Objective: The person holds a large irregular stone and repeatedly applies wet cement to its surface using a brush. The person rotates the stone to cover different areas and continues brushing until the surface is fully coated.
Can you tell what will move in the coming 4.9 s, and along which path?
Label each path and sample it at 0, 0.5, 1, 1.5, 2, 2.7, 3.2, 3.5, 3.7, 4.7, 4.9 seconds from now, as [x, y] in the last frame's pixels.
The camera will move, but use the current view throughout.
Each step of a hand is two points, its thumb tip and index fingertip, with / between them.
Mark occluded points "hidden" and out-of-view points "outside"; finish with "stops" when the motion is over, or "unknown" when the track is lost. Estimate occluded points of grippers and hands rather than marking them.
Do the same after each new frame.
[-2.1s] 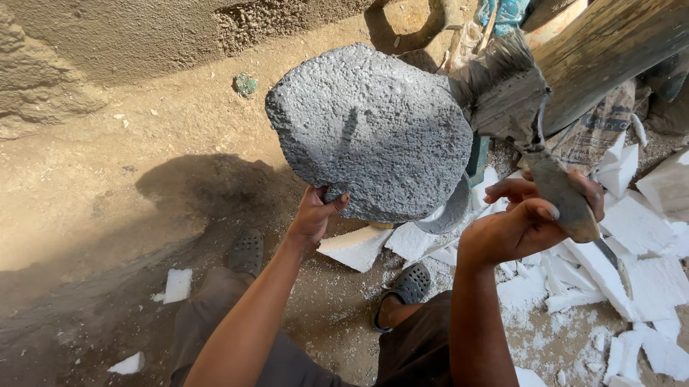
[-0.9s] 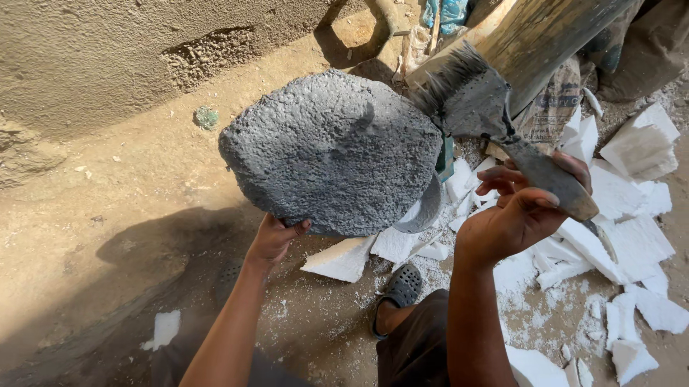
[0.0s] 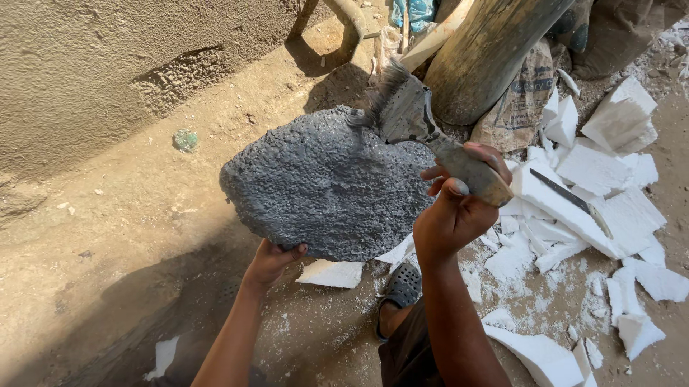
large grey cement-coated stone slab: [329, 185] [331, 188] [332, 188] [327, 188] [330, 191] [354, 128] [343, 124] [336, 121] [331, 119] [270, 158] [267, 159]
wide paintbrush: [433, 138] [444, 143] [446, 149] [427, 147] [428, 150] hidden hidden hidden [477, 141] [384, 236] [384, 236]
left hand: [304, 248]/[300, 226] [303, 249]/[300, 228] [304, 249]/[299, 227] [303, 248]/[297, 225] [305, 247]/[300, 224] [330, 188]/[328, 181] [270, 200]/[270, 192] unknown
right hand: [466, 188]/[473, 154] [459, 205]/[480, 167] [456, 202]/[480, 167] [443, 192]/[456, 163] [447, 202]/[464, 171] unknown

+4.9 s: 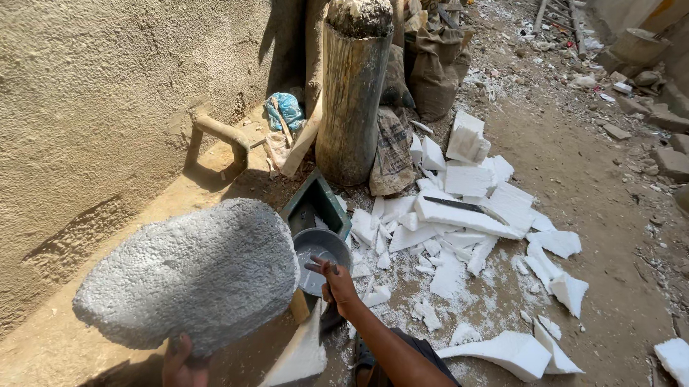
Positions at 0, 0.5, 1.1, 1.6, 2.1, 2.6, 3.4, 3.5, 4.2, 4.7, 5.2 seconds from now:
large grey cement-coated stone slab: [194, 274] [195, 271] [212, 274] [234, 274] [260, 260] [257, 258] [253, 250] [262, 239] [327, 131] [339, 144] [315, 292]
wide paintbrush: [333, 298] [341, 290] [341, 300] [350, 307] [358, 311] [350, 314] [340, 335] [343, 329] [349, 292] [360, 303] [365, 359]
left hand: [187, 329]/[183, 302] [190, 330]/[181, 313] [191, 345]/[189, 322] [208, 340]/[202, 319] [226, 327]/[218, 304] [224, 326]/[218, 305] [183, 336]/[218, 290] [180, 329]/[217, 281] [162, 314]/[190, 280] [216, 301]/[200, 270] [248, 336]/[200, 279]
right hand: [327, 257]/[311, 257] [339, 253]/[328, 251] [329, 271]/[320, 261] [337, 279]/[334, 270] [355, 275]/[341, 261] [351, 268]/[339, 259] [358, 256]/[334, 261] [365, 251]/[338, 257] [371, 215]/[333, 221] [364, 234]/[342, 243] [358, 272]/[333, 286]

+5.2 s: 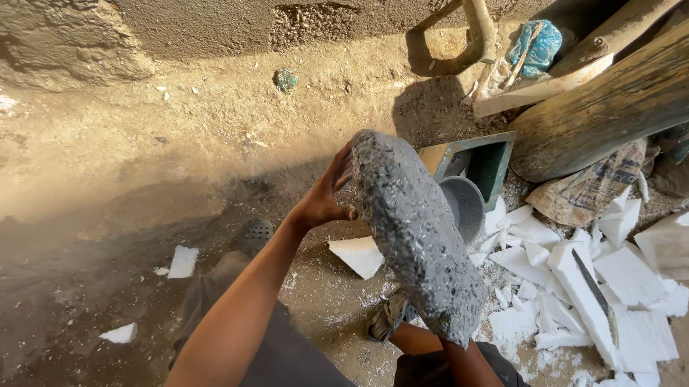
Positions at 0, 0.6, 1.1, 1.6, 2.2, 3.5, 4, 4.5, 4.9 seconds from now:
large grey cement-coated stone slab: [415, 234] [376, 245] [340, 233] [317, 163] [326, 129] [259, 107] [267, 109] [272, 110] [281, 126]
wide paintbrush: [395, 312] [379, 334] [394, 304] [408, 278] [473, 233] [434, 217] [471, 241] [482, 237] [527, 237]
left hand: [353, 219]/[351, 141] [337, 204]/[338, 168] [303, 205]/[306, 179] [308, 177]/[308, 152] [296, 151]/[306, 140] [244, 146]/[275, 137] [242, 143]/[277, 133] [243, 142]/[278, 132] [264, 152]/[290, 145]
right hand: [453, 252]/[423, 241] [439, 265]/[413, 257] [436, 247]/[416, 240] [452, 236]/[429, 239] [485, 233]/[491, 216] [440, 210]/[437, 208] [493, 236]/[480, 241] [510, 239]/[497, 239] [560, 249]/[548, 248]

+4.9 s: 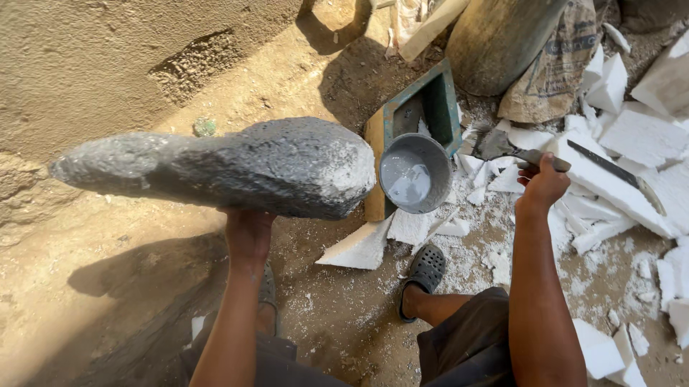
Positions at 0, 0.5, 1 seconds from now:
large grey cement-coated stone slab: [226, 169] [304, 192] [290, 193]
wide paintbrush: [515, 152] [519, 130] [508, 144]
left hand: [222, 200]/[245, 180] [280, 212]/[265, 181] [272, 208]/[263, 186]
right hand: [551, 148]/[540, 153] [613, 141]/[562, 143] [609, 155]/[556, 153]

